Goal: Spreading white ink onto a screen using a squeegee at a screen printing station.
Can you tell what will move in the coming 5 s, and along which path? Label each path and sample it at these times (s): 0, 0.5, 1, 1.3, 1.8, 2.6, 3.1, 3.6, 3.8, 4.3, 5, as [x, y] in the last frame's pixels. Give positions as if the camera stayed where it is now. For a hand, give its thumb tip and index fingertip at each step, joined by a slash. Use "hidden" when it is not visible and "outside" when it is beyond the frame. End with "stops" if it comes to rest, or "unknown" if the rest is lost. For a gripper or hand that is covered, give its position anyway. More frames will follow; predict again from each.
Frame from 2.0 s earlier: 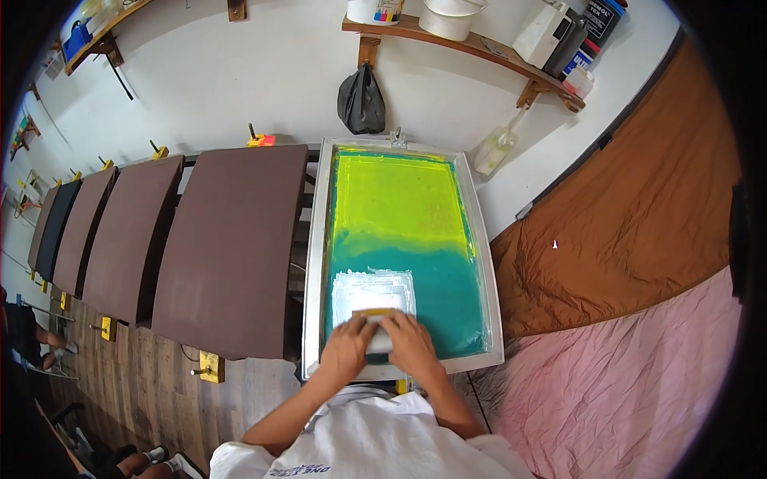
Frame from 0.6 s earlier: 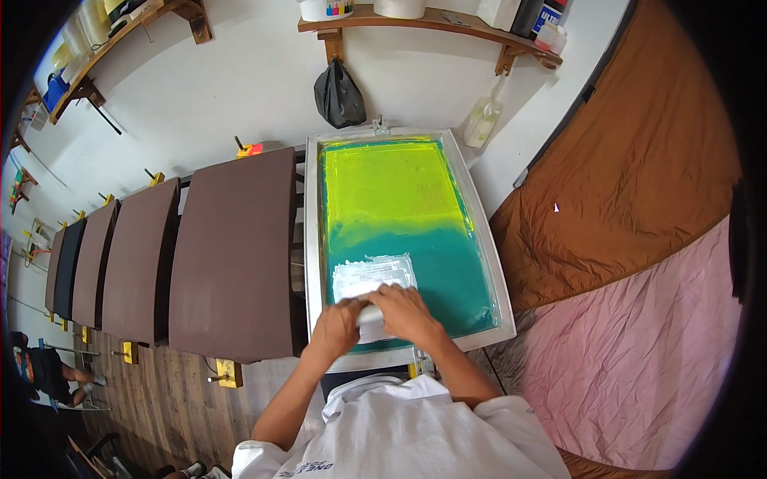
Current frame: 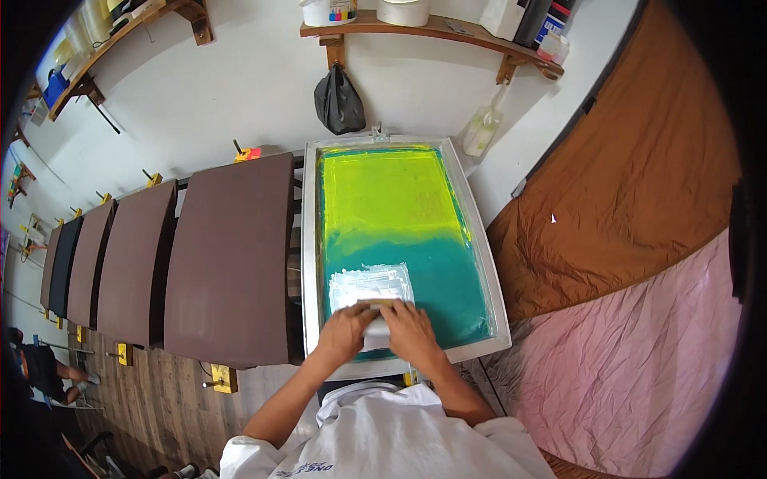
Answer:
small squeegee with metal handle and yellow blade: [376, 321] [380, 320] [385, 349] [377, 304] [383, 348] [384, 337] [374, 302] [381, 347] [373, 294] [377, 323] [374, 320]
left hand: [358, 330]/[377, 312] [361, 325]/[373, 309] [366, 360]/[379, 339] [357, 315]/[371, 297] [360, 364]/[375, 338] [363, 348]/[377, 330] [355, 309]/[368, 294] [360, 353]/[373, 335] [353, 305]/[364, 292] [356, 334]/[371, 315] [353, 333]/[368, 314]
right hand: [395, 328]/[386, 314] [396, 322]/[384, 307] [403, 362]/[389, 337] [396, 310]/[385, 294] [400, 359]/[387, 338] [403, 347]/[390, 328] [393, 304]/[382, 293] [400, 349]/[387, 333] [391, 298]/[381, 287] [396, 330]/[384, 314] [393, 327]/[381, 313]

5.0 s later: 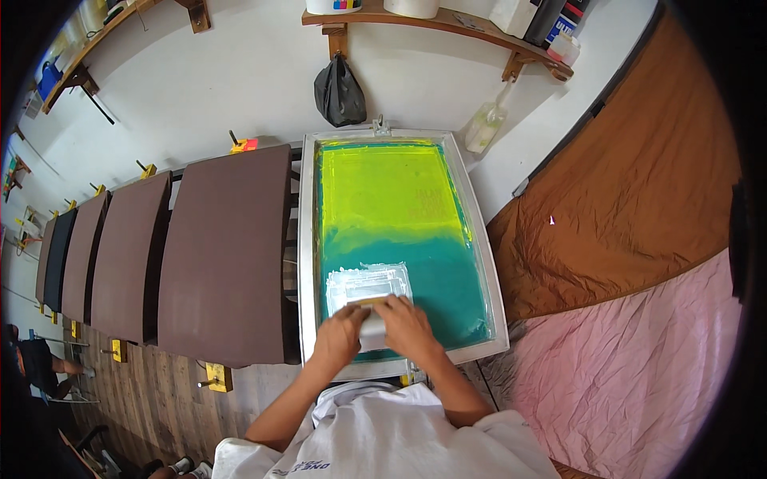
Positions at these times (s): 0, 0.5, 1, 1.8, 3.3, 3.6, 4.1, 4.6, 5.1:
small squeegee with metal handle and yellow blade: [373, 320] [370, 316] [374, 355] [377, 361] [375, 358] [374, 310] [380, 355] [370, 311] [375, 333]
left hand: [351, 333]/[366, 313] [351, 323]/[365, 307] [355, 365]/[368, 345] [356, 370]/[371, 347] [356, 369]/[371, 347] [354, 317]/[370, 302] [362, 363]/[375, 343] [350, 322]/[364, 305] [356, 338]/[371, 322]
right hand: [391, 328]/[379, 312] [391, 317]/[379, 305] [392, 359]/[379, 344] [396, 362]/[382, 346] [393, 360]/[381, 347] [393, 312]/[381, 299] [399, 362]/[385, 343] [390, 315]/[376, 301] [396, 333]/[382, 319]

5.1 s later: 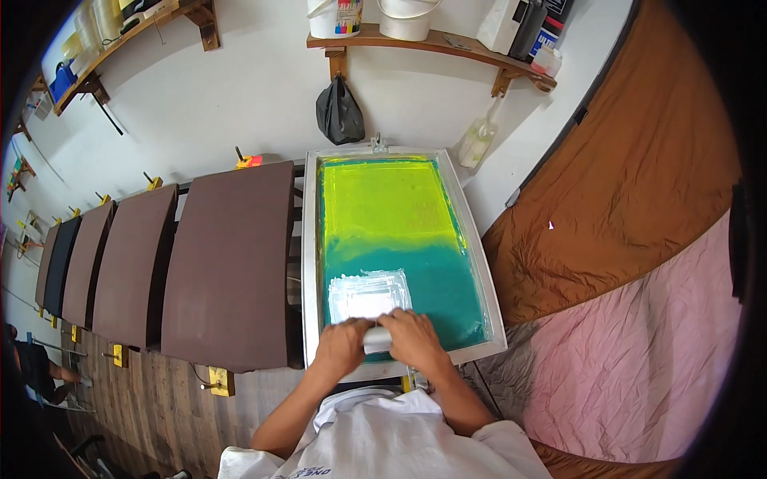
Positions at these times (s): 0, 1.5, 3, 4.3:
small squeegee with metal handle and yellow blade: [376, 336] [376, 334] [379, 352] [377, 360]
left hand: [357, 342]/[371, 326] [354, 350]/[371, 326] [358, 371]/[373, 344] [355, 373]/[370, 347]
right hand: [396, 337]/[382, 323] [395, 343]/[380, 325] [398, 362]/[383, 344] [394, 364]/[381, 348]

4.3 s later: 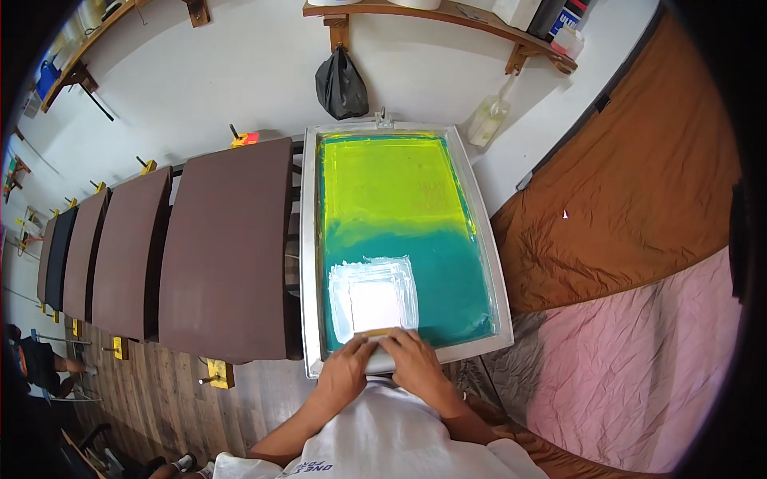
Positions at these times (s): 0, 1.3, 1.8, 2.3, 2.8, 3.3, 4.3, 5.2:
small squeegee with metal handle and yellow blade: [380, 352] [376, 313] [376, 314] [376, 317] [376, 320] [376, 327] [379, 338] [384, 350]
left hand: [356, 365]/[373, 339] [355, 329]/[372, 301] [352, 328]/[370, 301] [353, 332]/[370, 306] [354, 339]/[371, 311] [355, 347]/[373, 317] [358, 358]/[375, 328] [361, 372]/[378, 342]
right hand: [397, 356]/[384, 339] [396, 324]/[380, 302] [394, 317]/[378, 299] [394, 324]/[378, 304] [392, 325]/[380, 309] [394, 331]/[382, 317] [396, 342]/[385, 327] [404, 364]/[389, 343]

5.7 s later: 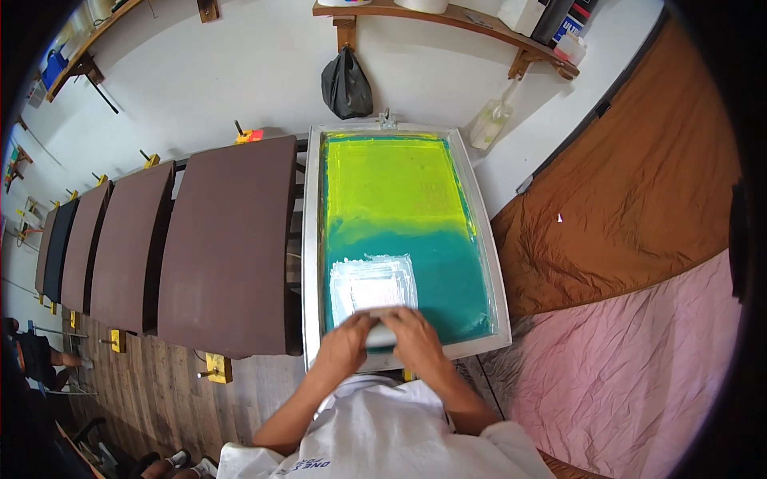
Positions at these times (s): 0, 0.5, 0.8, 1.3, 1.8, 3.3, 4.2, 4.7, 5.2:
small squeegee with metal handle and yellow blade: [380, 332] [376, 304] [384, 349] [378, 308] [378, 297] [393, 298] [397, 329] [386, 340] [368, 335]
left hand: [356, 341]/[375, 316] [353, 312]/[370, 293] [363, 362]/[376, 337] [353, 325]/[370, 301] [358, 309]/[370, 292] [370, 313]/[376, 299] [376, 339]/[378, 329] [366, 350]/[381, 329] [350, 350]/[366, 326]
right hand: [398, 332]/[384, 316] [398, 308]/[378, 289] [404, 355]/[387, 334] [396, 318]/[380, 300] [399, 302]/[382, 287] [408, 303]/[392, 289] [412, 332]/[397, 319] [405, 346]/[390, 327] [385, 341]/[375, 323]

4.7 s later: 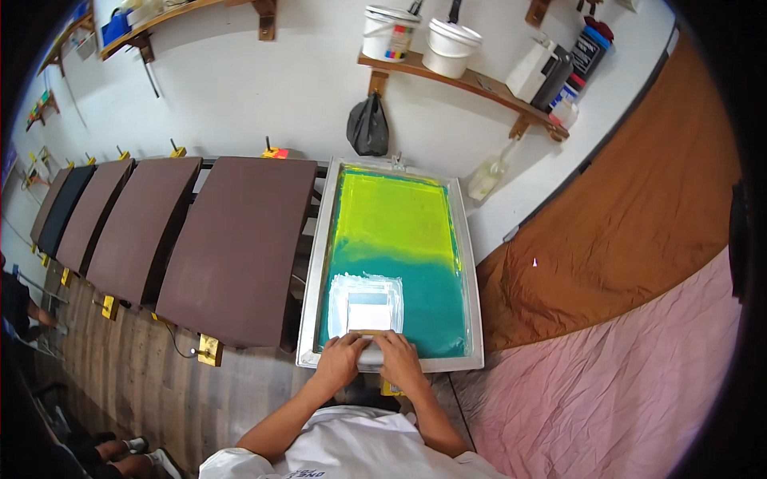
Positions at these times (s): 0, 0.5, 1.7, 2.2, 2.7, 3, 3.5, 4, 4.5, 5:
small squeegee with metal handle and yellow blade: [372, 348] [356, 343] [368, 353] [366, 296] [363, 354] [364, 293] [364, 349] [365, 315] stops
left hand: [353, 355]/[368, 338] [338, 353]/[356, 334] [346, 355]/[363, 343] [348, 304]/[362, 294] [345, 355]/[363, 342] [346, 300]/[360, 291] [342, 358]/[361, 340] [346, 318]/[364, 307] [343, 321]/[363, 305] [344, 324]/[363, 306]
right hand: [387, 357]/[376, 338] [370, 350]/[363, 333] [384, 356]/[373, 340] [383, 307]/[373, 296] [381, 358]/[372, 340] [381, 305]/[373, 296] [378, 359]/[370, 341] [384, 321]/[374, 308] [380, 325]/[371, 305] [381, 327]/[370, 308]

